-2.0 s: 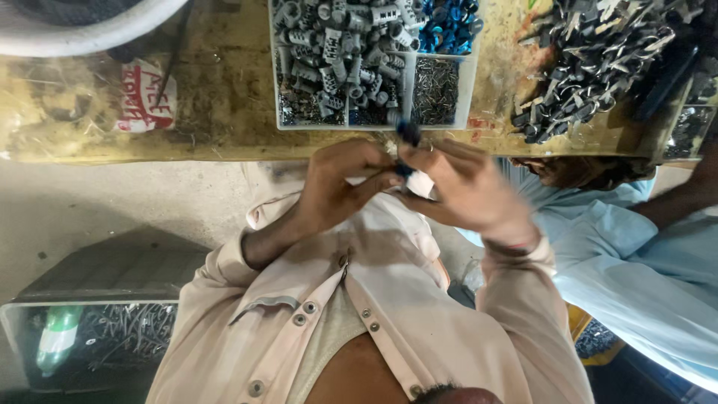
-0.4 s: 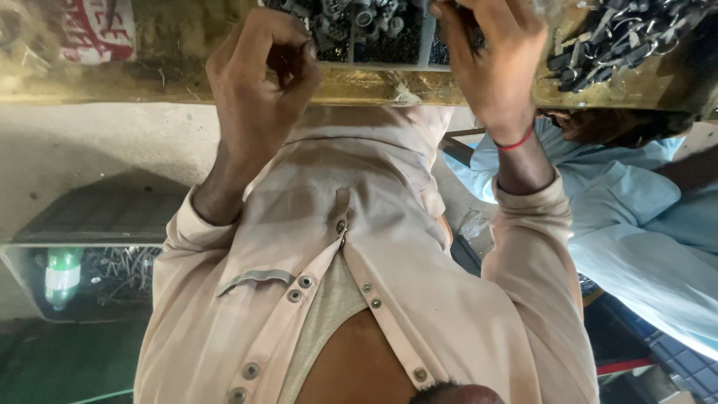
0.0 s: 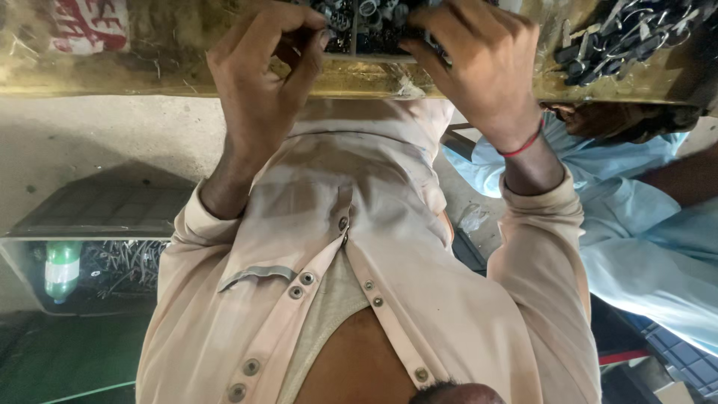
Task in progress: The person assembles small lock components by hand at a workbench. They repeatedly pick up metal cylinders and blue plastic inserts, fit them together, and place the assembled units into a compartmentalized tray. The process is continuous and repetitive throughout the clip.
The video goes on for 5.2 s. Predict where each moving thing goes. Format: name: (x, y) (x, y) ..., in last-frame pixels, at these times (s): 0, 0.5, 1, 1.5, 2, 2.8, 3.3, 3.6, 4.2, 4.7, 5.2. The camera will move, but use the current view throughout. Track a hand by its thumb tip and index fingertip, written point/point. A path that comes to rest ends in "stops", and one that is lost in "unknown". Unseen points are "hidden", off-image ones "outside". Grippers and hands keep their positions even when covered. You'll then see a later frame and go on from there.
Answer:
small metal lock plate: (329, 33) (324, 22) (325, 22) (328, 23) (326, 19) (360, 43) (411, 63) (406, 84) (406, 85) (403, 84) (404, 90)
left hand: (319, 36)/(313, 26) (317, 21)/(310, 15) (320, 16)/(316, 10) (319, 22)/(314, 13) (318, 21)/(315, 10) (353, 43)/(358, 30) (400, 61)/(408, 43) (405, 83)/(415, 69) (394, 80)/(398, 69) (397, 88)/(402, 80) (394, 92)/(399, 81)
right hand: (411, 41)/(422, 28) (442, 24)/(443, 9) (520, 12)/(516, 17) (423, 16)/outside outside (418, 25)/(419, 17) (425, 68)/(425, 66) (412, 84)/(424, 72) (409, 88)/(442, 53) (473, 41)/(475, 33) (455, 38)/(462, 27)

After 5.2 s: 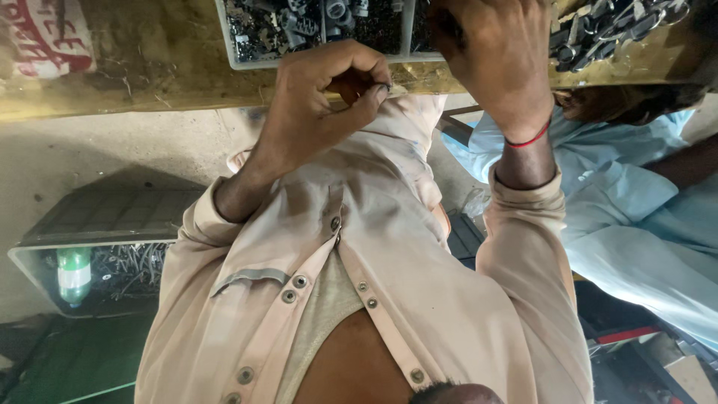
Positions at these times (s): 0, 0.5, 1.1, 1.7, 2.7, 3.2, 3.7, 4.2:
grey metal lock cylinder: hidden hidden hidden hidden hidden (392, 76) (383, 94) (392, 119)
left hand: (377, 89)/(380, 78) (385, 83)/(388, 73) (390, 89)/(390, 82) (379, 95)/(379, 90) (364, 97)/(365, 93) (367, 91)/(364, 92) (368, 95)/(357, 97) (375, 120)/(365, 119)
right hand: (440, 24)/(446, 12) (448, 39)/(455, 35) (400, 102)/(415, 85) (391, 102)/(415, 85) unknown

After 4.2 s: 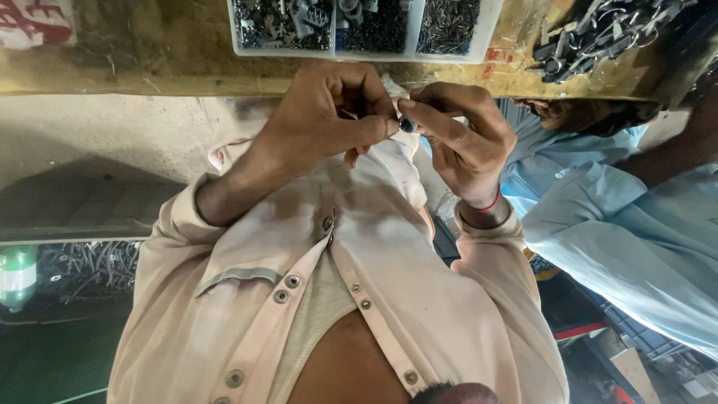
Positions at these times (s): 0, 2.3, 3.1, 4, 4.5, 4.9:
grey metal lock cylinder: (406, 125) (399, 98) (400, 114) (393, 109) (407, 117) (407, 127)
blue lock cap: hidden hidden (396, 126) (399, 113) (412, 117) (410, 129)
black-headed key: hidden hidden hidden hidden (457, 106) (419, 129)
left hand: (390, 125)/(380, 124) (384, 103)/(397, 95) (392, 132)/(403, 99) (390, 120)/(405, 99) (401, 120)/(414, 92) (393, 130)/(401, 100)

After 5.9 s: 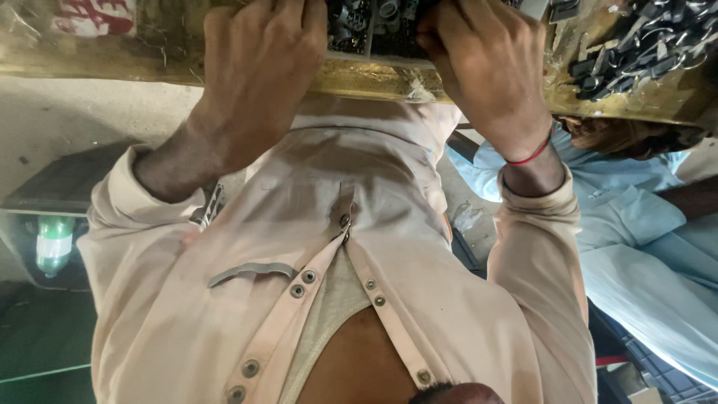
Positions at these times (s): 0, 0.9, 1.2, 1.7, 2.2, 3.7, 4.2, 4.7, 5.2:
small metal lock plate: hidden (362, 71) (426, 83) (438, 96) (436, 93) (419, 102) (428, 106) (432, 102) (434, 113)
left hand: (281, 51)/(306, 20) (370, 65)/(367, 56) (405, 77)/(410, 68) (427, 97)/(435, 81) (420, 90)/(426, 75) (411, 100)/(418, 94) (424, 106)/(428, 103) (426, 101)/(429, 102) (425, 112)/(425, 106)
right hand: (433, 37)/(440, 34) (451, 64)/(449, 64) (455, 87)/(443, 90) (454, 94)/(445, 94) (438, 99)/(453, 88) (505, 64)/(505, 58) (504, 63)/(513, 61) (437, 113)/(452, 110) (445, 109)/(454, 107)

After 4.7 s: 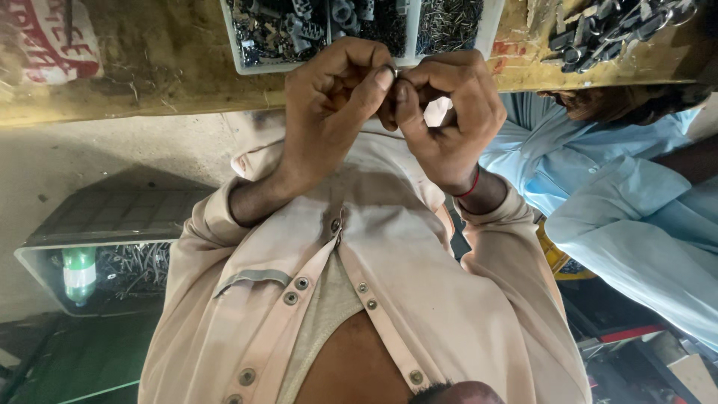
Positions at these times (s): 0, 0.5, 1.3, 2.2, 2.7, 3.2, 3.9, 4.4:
small metal lock plate: (393, 71) (395, 84) (389, 100) (385, 91) hidden hidden hidden hidden
grey metal lock cylinder: hidden hidden hidden (396, 101) (403, 108) (404, 83) (396, 105) (402, 98)
blue lock cap: hidden hidden hidden hidden hidden outside (400, 105) (408, 99)
left hand: (384, 71)/(390, 71) (386, 83)/(385, 76) (380, 96)/(387, 90) (386, 97)/(373, 100) (399, 114)/(395, 104) (395, 94)/(395, 96) (399, 110)/(410, 83) (410, 110)/(414, 79)

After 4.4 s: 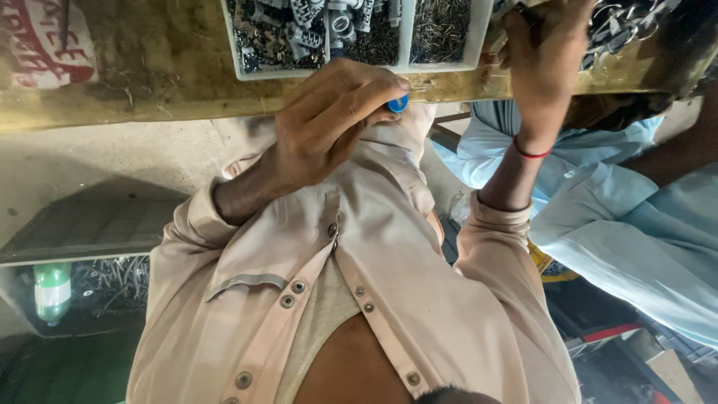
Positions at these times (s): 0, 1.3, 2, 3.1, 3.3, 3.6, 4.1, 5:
small metal lock plate: hidden hidden hidden (282, 56) (338, 78) (376, 86) stops
left hand: (398, 112)/(402, 82) (352, 125)/(350, 114) (264, 62)/(255, 42) (286, 56)/(284, 44) (332, 83)/(333, 66) (361, 86)/(363, 71) (358, 95)/(361, 72) (367, 91)/(371, 88)

